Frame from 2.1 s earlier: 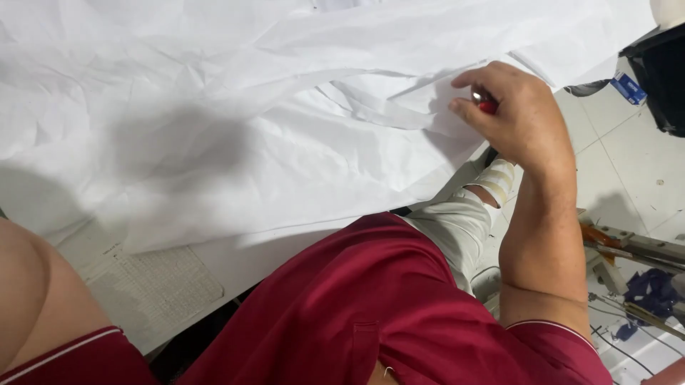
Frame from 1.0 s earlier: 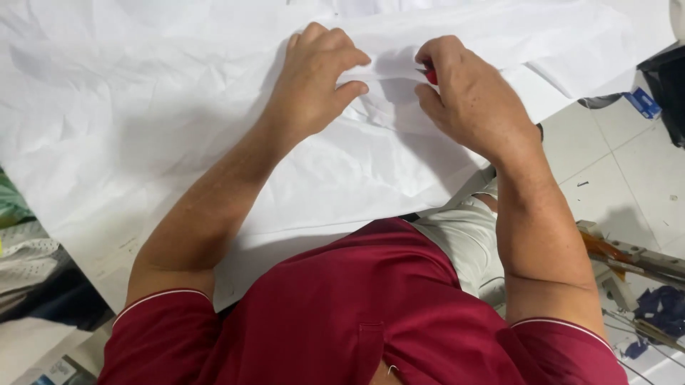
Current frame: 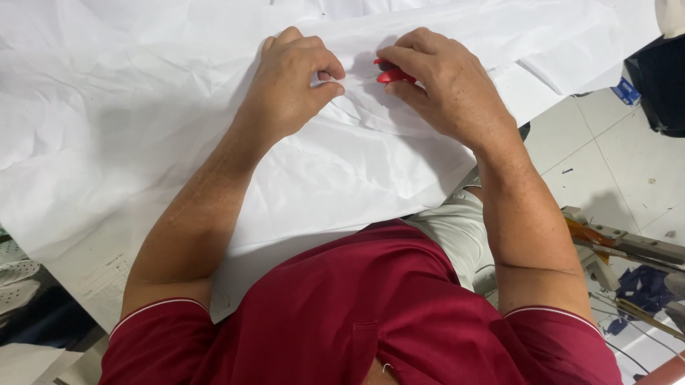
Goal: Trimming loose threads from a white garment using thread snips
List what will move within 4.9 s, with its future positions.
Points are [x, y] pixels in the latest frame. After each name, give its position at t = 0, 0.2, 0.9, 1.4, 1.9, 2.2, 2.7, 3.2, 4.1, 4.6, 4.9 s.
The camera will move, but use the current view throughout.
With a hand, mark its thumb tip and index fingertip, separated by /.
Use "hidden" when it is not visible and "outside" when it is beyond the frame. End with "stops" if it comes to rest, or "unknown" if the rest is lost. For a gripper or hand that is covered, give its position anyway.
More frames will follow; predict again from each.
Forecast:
red thread snips: [394, 73] [390, 76] [381, 74] [377, 76] [379, 79] [372, 80] [374, 82] [370, 82] [370, 88] stops
white garment: [319, 111] [318, 112] [319, 111] [317, 113] [314, 115] [314, 116] [315, 116] [315, 118] [311, 119] [303, 121] [305, 121]
left hand: [340, 85]/[341, 86] [338, 84]/[339, 86] [342, 85]/[341, 89] [341, 85]/[341, 91] [340, 87]/[339, 93] [340, 86]/[341, 92] [343, 87]/[341, 94] [344, 86]/[341, 94] [325, 91]/[330, 97] [293, 102]/[296, 106] [294, 104]/[292, 111]
right hand: [389, 80]/[380, 55] [385, 83]/[376, 55] [370, 83]/[366, 67] [363, 87]/[363, 70] [365, 87]/[363, 70] [360, 87]/[358, 72] [362, 90]/[360, 75] [359, 90]/[358, 75] [364, 96]/[359, 79] stops

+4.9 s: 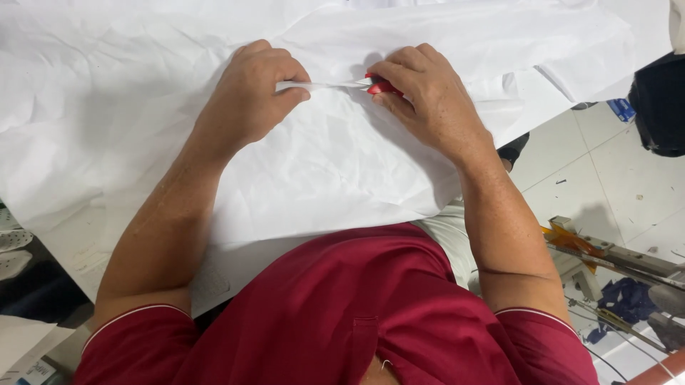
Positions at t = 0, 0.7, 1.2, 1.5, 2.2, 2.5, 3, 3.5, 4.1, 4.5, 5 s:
red thread snips: [380, 84] [376, 82] [376, 78] [378, 80] [371, 79] [372, 80] [365, 80] [366, 78] [362, 82] stops
left hand: [304, 93]/[301, 99] [301, 86]/[300, 96] [308, 88]/[315, 92] [308, 83]/[312, 93] [310, 86]/[312, 96] [309, 85]/[311, 96] [311, 85]/[313, 97] [312, 84]/[315, 94] [312, 85]/[316, 96] [315, 84]/[317, 95] [318, 84]/[319, 96]
right hand: [373, 90]/[370, 73] [367, 88]/[364, 70] [369, 85]/[365, 70] [371, 90]/[368, 66] [361, 88]/[360, 65] [366, 88]/[361, 70] [354, 89]/[354, 65] [358, 86]/[355, 72] [352, 89]/[351, 67] [357, 88]/[352, 72] [353, 91]/[349, 67]

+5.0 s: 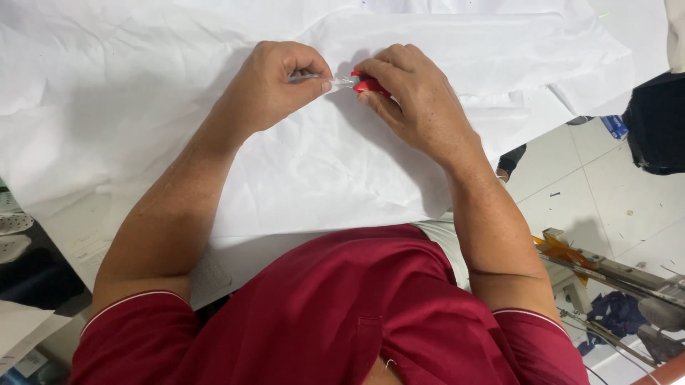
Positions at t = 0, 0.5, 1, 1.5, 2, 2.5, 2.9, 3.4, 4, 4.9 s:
red thread snips: [367, 82] [365, 83] [363, 82] [356, 81] [358, 83] [349, 80] [363, 79] [391, 83] [379, 83] [357, 85]
left hand: [326, 82]/[326, 95] [329, 83]/[328, 94] [329, 83]/[328, 93] [328, 84]/[328, 91] [328, 84]/[327, 91] [327, 85]/[329, 91] [328, 84]/[327, 88] [313, 94]/[310, 95] [313, 82]/[312, 88] [318, 82]/[315, 90]
right hand: [360, 91]/[357, 68] [358, 90]/[354, 69] [357, 92]/[356, 69] [349, 91]/[347, 70] [352, 93]/[349, 72] [344, 90]/[341, 68] [353, 91]/[349, 66] [388, 91]/[387, 87] [368, 99]/[370, 52] [355, 93]/[346, 68]

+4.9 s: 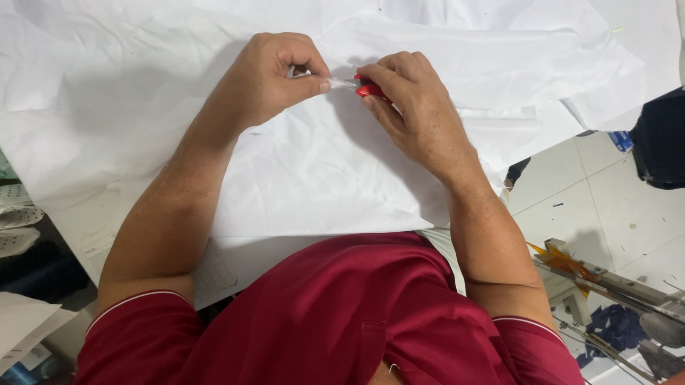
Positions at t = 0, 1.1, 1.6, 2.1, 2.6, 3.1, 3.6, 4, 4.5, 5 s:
red thread snips: [368, 88] [365, 85] [364, 86] [358, 84] [360, 85] [355, 84] [357, 84] [351, 82] [354, 83] [415, 66]
right hand: [365, 95]/[358, 71] [361, 93]/[355, 77] [360, 95]/[354, 76] [353, 94]/[349, 74] [356, 93]/[350, 78] [350, 94]/[346, 73] [354, 93]/[348, 73] [345, 93]/[341, 71] [348, 92]/[344, 69] [389, 74]/[386, 42]

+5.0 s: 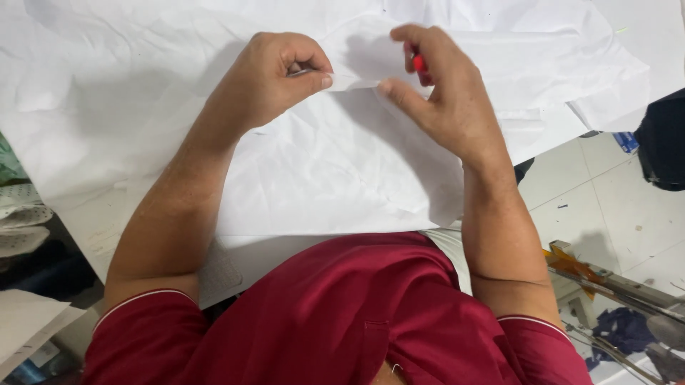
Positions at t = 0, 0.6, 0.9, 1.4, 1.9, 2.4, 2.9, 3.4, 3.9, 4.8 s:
red thread snips: [420, 63] [525, 86] [490, 108] [445, 100] [404, 126] [396, 120] [395, 118] [392, 120] [391, 119] [412, 114]
white garment: [330, 111] [367, 107] [367, 104] [359, 117] [344, 116] [348, 115] [350, 116] [351, 117] [354, 119] [360, 115]
left hand: [329, 81]/[327, 90] [283, 86]/[278, 96] [305, 90]/[294, 93] [298, 87]/[283, 86] [291, 82]/[278, 80] [294, 82]/[283, 83] [297, 83]/[283, 83] [298, 85]/[283, 86] [298, 87]/[283, 87] [311, 105]/[307, 96]
right hand: [393, 72]/[391, 40] [492, 94]/[496, 97] [476, 114]/[475, 118] [434, 114]/[431, 70] [395, 131]/[405, 104] [393, 119]/[402, 98] [391, 119]/[399, 98] [389, 118]/[396, 98] [390, 115]/[395, 100] [396, 105]/[397, 103]

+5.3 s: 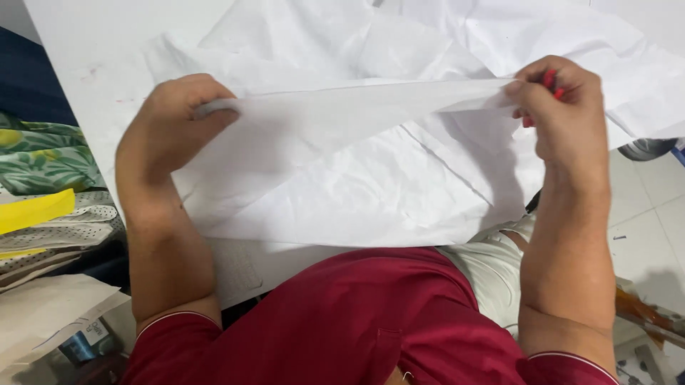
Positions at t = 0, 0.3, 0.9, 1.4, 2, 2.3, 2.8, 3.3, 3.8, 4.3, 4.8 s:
red thread snips: [547, 91] [581, 92] [595, 94] [586, 100] [594, 102] [598, 105] [448, 128] [409, 103] [427, 108] [408, 108] [402, 107]
white garment: [380, 130] [385, 122] [393, 118] [400, 122] [401, 121] [399, 124] [398, 126] [407, 125] stops
left hand: [239, 112]/[236, 112] [172, 90]/[173, 92] [162, 68]/[158, 69] [354, 78]/[359, 68] [349, 68]/[348, 83] [335, 53]/[337, 68] [344, 101]/[338, 110] [365, 95]/[366, 97] [364, 93]/[363, 95] [370, 95]/[367, 100] [365, 99]/[371, 99]
right hand: [506, 89]/[509, 88] [561, 82]/[566, 80] [580, 81]/[590, 87] [572, 82]/[579, 83] [568, 84]/[580, 87] [576, 88]/[583, 89] [440, 132]/[455, 93] [393, 116]/[400, 79] [407, 115]/[419, 92] [394, 117]/[395, 90] [389, 114]/[393, 87]

